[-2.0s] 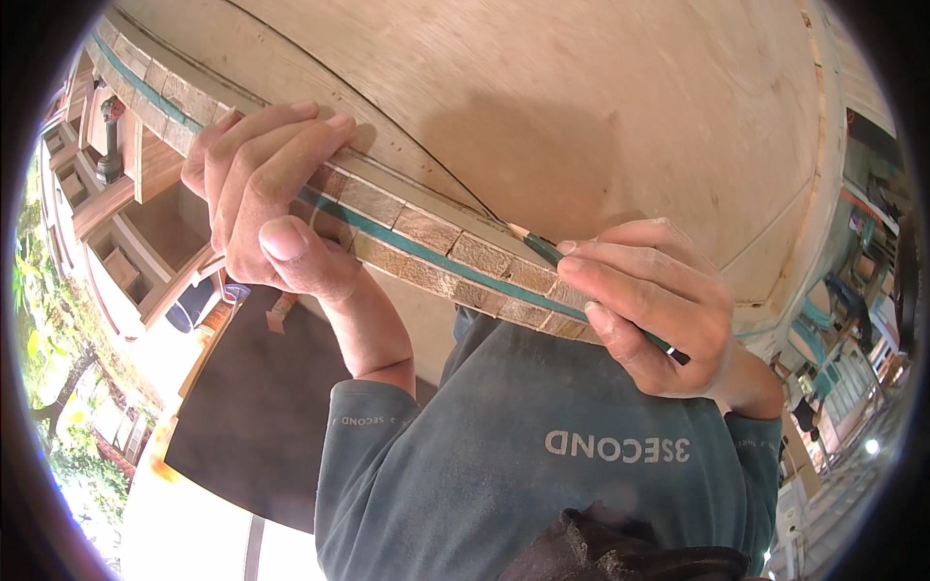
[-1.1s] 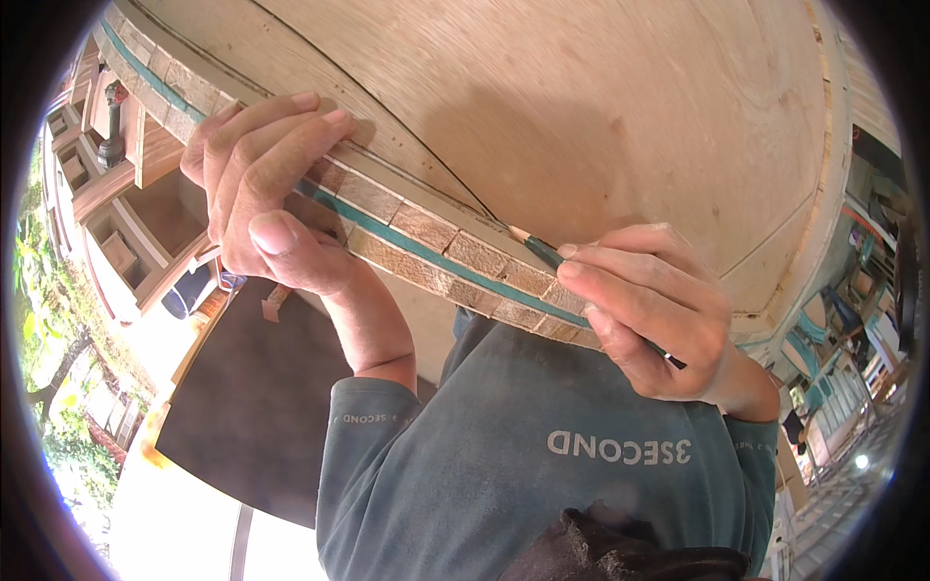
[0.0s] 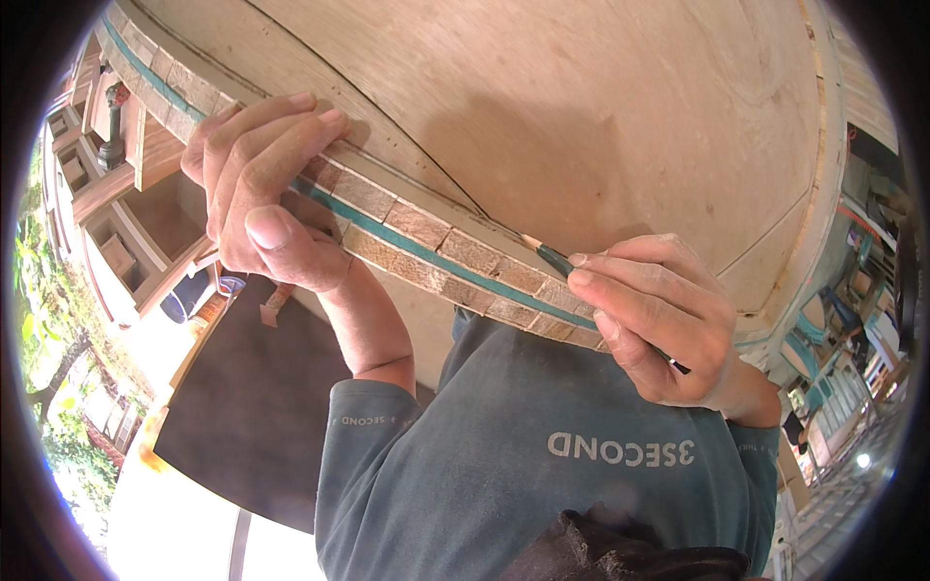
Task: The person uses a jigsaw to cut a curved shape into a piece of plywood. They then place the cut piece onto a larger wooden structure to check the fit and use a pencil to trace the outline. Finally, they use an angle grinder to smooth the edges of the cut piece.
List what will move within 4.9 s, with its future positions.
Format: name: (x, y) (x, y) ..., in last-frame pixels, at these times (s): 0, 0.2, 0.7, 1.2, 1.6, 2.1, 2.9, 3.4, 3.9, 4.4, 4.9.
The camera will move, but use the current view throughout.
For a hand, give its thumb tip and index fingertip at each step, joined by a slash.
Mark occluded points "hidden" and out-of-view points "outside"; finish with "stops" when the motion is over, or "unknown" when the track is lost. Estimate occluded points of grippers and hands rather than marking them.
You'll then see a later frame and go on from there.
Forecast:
green pencil: (562, 264) (562, 263) (573, 270) (670, 287) (680, 305) (621, 291) (628, 293) (635, 297) (645, 301) (650, 302) (654, 304)
left hand: (261, 229)/(335, 121) (259, 223)/(336, 119) (256, 223)/(333, 120) (249, 225)/(322, 114) (238, 209)/(305, 107) (232, 204)/(314, 106) (244, 212)/(312, 106) (250, 212)/(315, 102) (245, 215)/(307, 106) (244, 208)/(307, 99) (235, 202)/(299, 96)
right hand: (606, 319)/(584, 277) (603, 315)/(583, 274) (613, 325)/(596, 282) (700, 326)/(685, 298) (700, 330)/(696, 307) (651, 324)/(641, 299) (664, 324)/(646, 302) (667, 330)/(654, 306) (678, 329)/(665, 307) (682, 329)/(670, 309) (687, 327)/(673, 313)

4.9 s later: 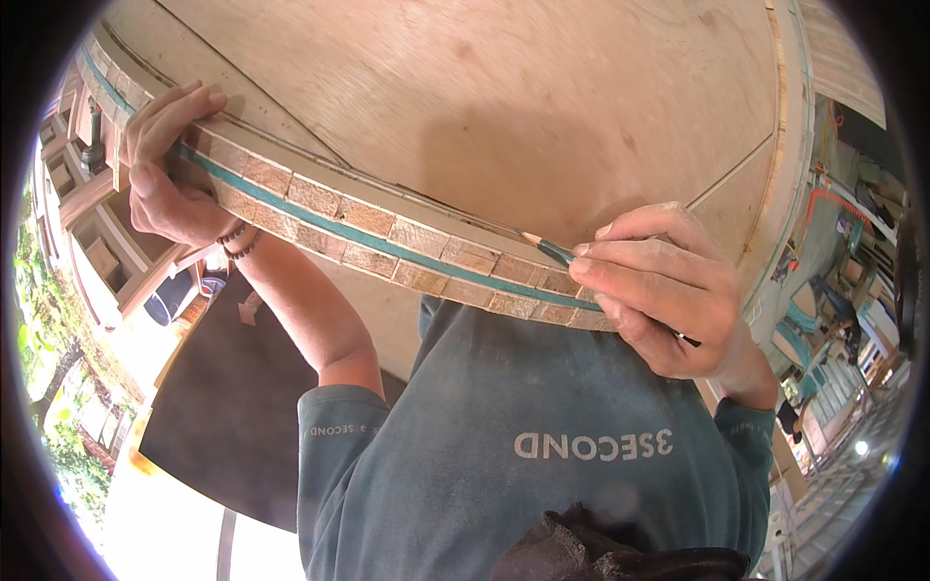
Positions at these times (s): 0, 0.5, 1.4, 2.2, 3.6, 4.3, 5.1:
green pencil: (565, 259) (592, 266) (617, 275) (630, 281) (649, 286) (744, 307) (852, 128)
left hand: (139, 176)/(200, 88) (137, 179)/(199, 94) (137, 178)/(198, 95) (134, 190)/(191, 101) (134, 185)/(184, 99) (164, 160)/(182, 105) (209, 18)/(192, 26)
right hand: (616, 289)/(588, 267) (639, 298)/(615, 274) (656, 316)/(640, 287) (668, 320)/(654, 294) (682, 326)/(668, 299) (739, 303)/(738, 277) (850, 121)/(845, 98)

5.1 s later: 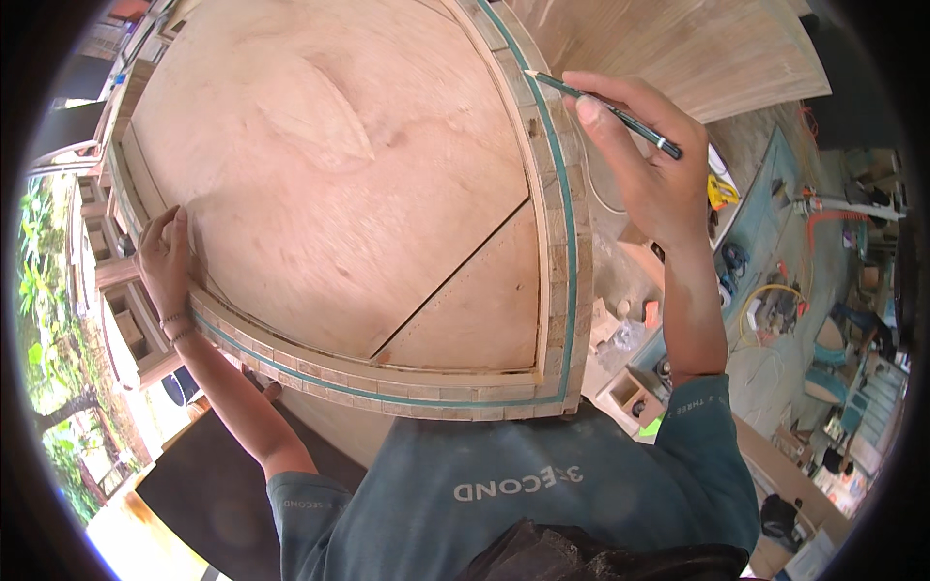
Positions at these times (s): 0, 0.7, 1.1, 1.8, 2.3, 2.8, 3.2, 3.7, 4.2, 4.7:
green pencil: (606, 112) (509, 40) (497, 39) (508, 34) (505, 35) (503, 35) (511, 43) (518, 50) (529, 67) (535, 77)
right hand: (589, 107)/(575, 85) (490, 38)/(483, 26) (480, 39)/(475, 28) (486, 36)/(486, 29) (484, 33)/(485, 27) (482, 36)/(484, 29) (493, 46)/(493, 37) (497, 53)/(497, 43) (507, 65)/(506, 53) (509, 72)/(512, 61)

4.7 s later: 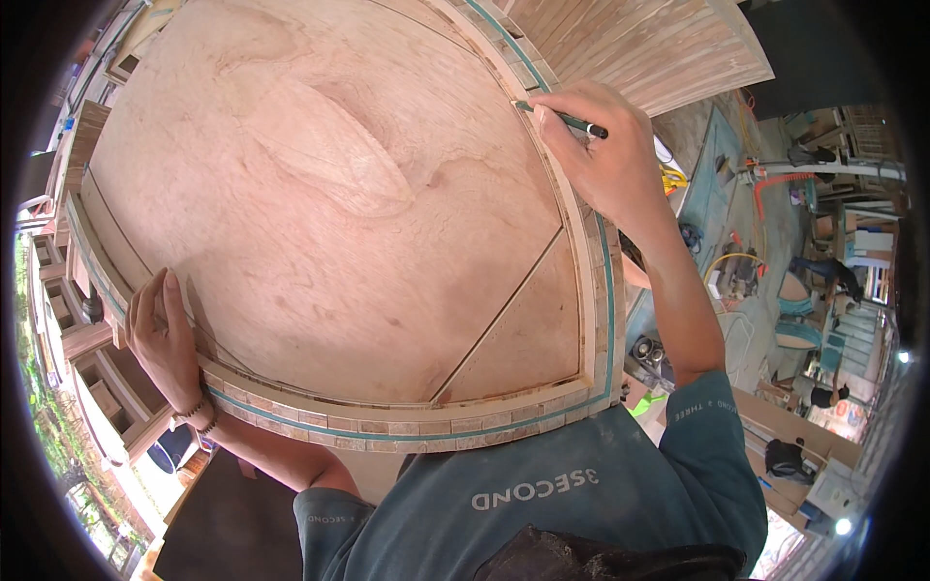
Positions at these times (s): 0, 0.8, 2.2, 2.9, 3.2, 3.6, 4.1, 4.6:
green pencil: (564, 118) (575, 140) (591, 176) (596, 196) (596, 196) (600, 205) (607, 226) (607, 228)
right hand: (542, 113)/(539, 100) (556, 137)/(552, 123) (576, 178)/(572, 163) (579, 196)/(578, 179) (580, 197)/(578, 181) (585, 206)/(582, 191) (590, 226)/(589, 208) (592, 228)/(590, 215)

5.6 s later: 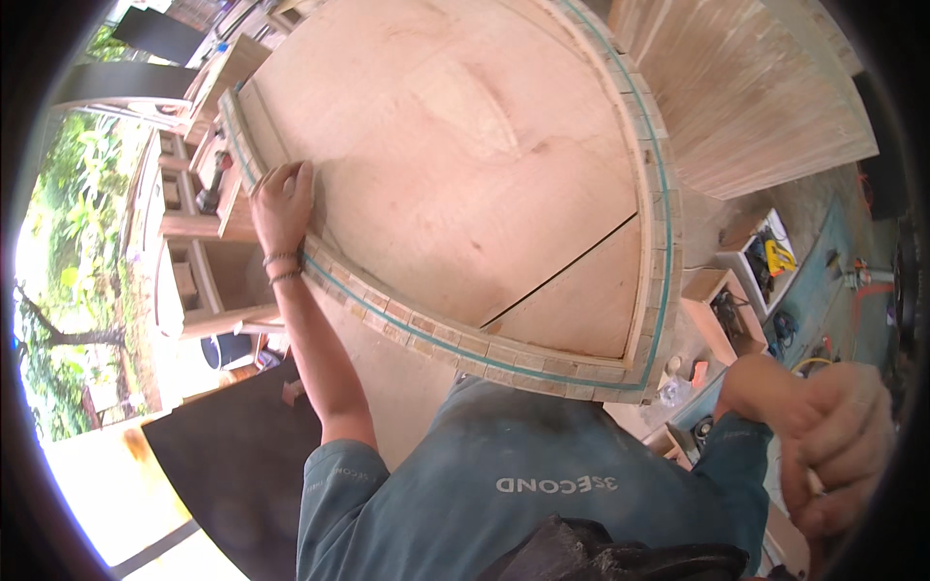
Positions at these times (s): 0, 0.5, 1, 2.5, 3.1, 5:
curved plywood panel: (448, 145) (448, 145) (448, 145) (487, 120) (452, 117) (193, 145)
left hand: (305, 166)/(301, 166) (277, 176)/(275, 162) (216, 343)/(264, 246) (325, 19)/(333, 27) (326, 22)/(328, 31) (130, 262)/(146, 261)

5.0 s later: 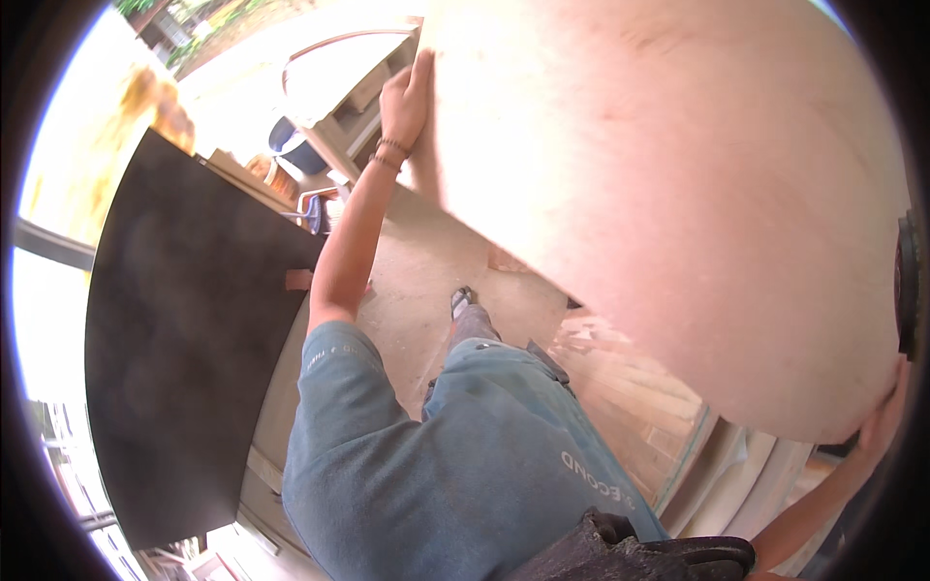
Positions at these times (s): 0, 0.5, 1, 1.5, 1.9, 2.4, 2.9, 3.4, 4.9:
curved plywood panel: (668, 182) (377, 119) (330, 101) (335, 68) (332, 78) (338, 100) (347, 48) (356, 48) (353, 29)
teal angle grinder: (648, 117) (648, 117) (648, 117) (648, 117) (648, 117) (648, 117) (648, 117) (650, 129) (482, 105)
left hand: (425, 56)/(428, 83) (280, 137)/(281, 162) (262, 107)/(252, 126) (285, 70)/(271, 81) (292, 69)/(280, 76) (314, 80)/(306, 71) (372, 110)/(367, 93) (358, 117)/(352, 98) (418, 113)/(445, 156)

